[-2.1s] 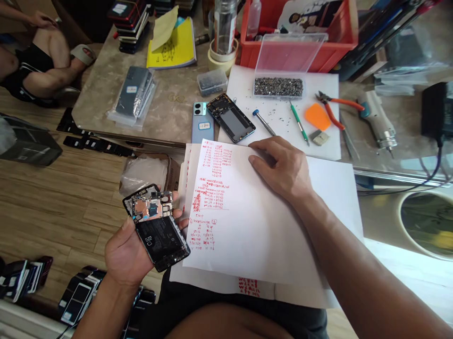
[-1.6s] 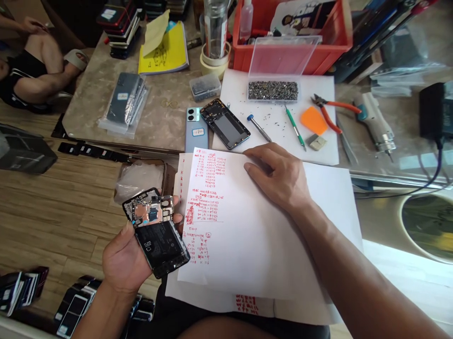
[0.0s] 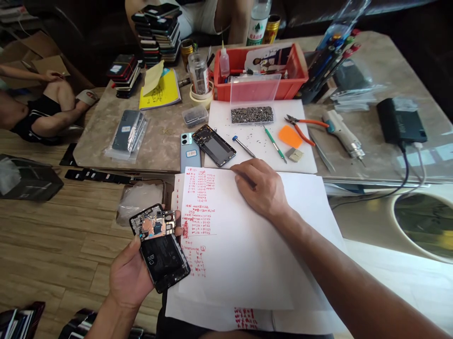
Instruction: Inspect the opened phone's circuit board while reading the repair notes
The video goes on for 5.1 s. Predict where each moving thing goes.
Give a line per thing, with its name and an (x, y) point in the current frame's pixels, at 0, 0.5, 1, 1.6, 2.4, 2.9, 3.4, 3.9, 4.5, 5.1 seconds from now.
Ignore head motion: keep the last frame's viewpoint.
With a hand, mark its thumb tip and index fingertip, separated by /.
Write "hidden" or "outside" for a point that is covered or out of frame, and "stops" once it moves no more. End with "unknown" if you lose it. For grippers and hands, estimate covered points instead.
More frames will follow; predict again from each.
left hand: (136, 231)/(159, 209) (132, 235)/(155, 210) (134, 237)/(156, 211) (134, 235)/(156, 214) (136, 235)/(152, 212) (136, 232)/(159, 204) (144, 232)/(164, 201) (143, 230)/(166, 201) (143, 230)/(167, 201) (146, 231)/(165, 202)

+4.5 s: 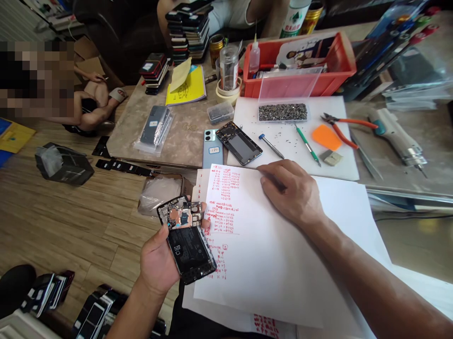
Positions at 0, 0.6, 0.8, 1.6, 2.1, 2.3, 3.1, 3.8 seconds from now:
opened black phone with circuit board: (186, 240) (186, 240) (186, 240) (187, 240) (186, 240) (186, 240) (186, 240) (174, 240)
left hand: (168, 220)/(190, 195) (172, 221)/(189, 195) (172, 222)/(190, 196) (170, 220)/(185, 195) (170, 222)/(185, 196) (171, 222)/(187, 193) (170, 223)/(186, 196) (154, 222)/(174, 197)

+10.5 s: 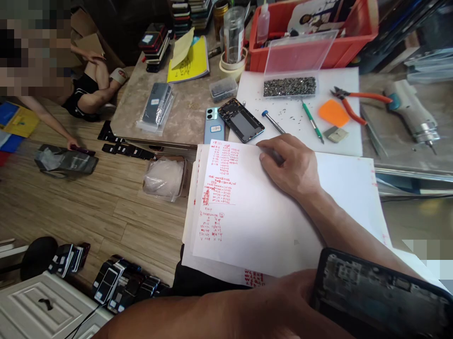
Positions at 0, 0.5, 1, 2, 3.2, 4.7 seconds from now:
opened black phone with circuit board: (379, 306) (378, 305) (357, 301) (315, 294) (264, 263) (259, 261)
left hand: outside outside/(392, 336) unknown

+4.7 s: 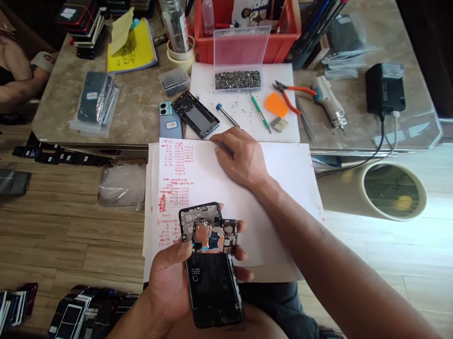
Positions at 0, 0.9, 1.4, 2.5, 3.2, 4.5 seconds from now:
left hand: (191, 244)/(222, 225) (190, 243)/(232, 217) (189, 244)/(231, 219) (188, 244)/(229, 227) (189, 244)/(230, 229) (187, 243)/(229, 214)

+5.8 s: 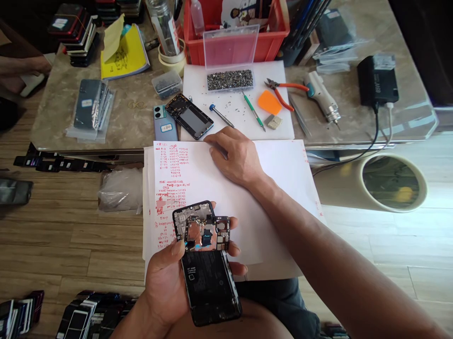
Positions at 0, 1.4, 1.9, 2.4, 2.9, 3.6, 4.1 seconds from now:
opened black phone with circuit board: (205, 261) (210, 263) (257, 272) (269, 270) (268, 270) (263, 266) (257, 265)
left hand: (181, 243)/(224, 228) (191, 243)/(236, 224) (244, 280)/(299, 262) (263, 297)/(296, 256) (264, 294)/(296, 253) (254, 288)/(285, 242) (254, 283)/(294, 245)

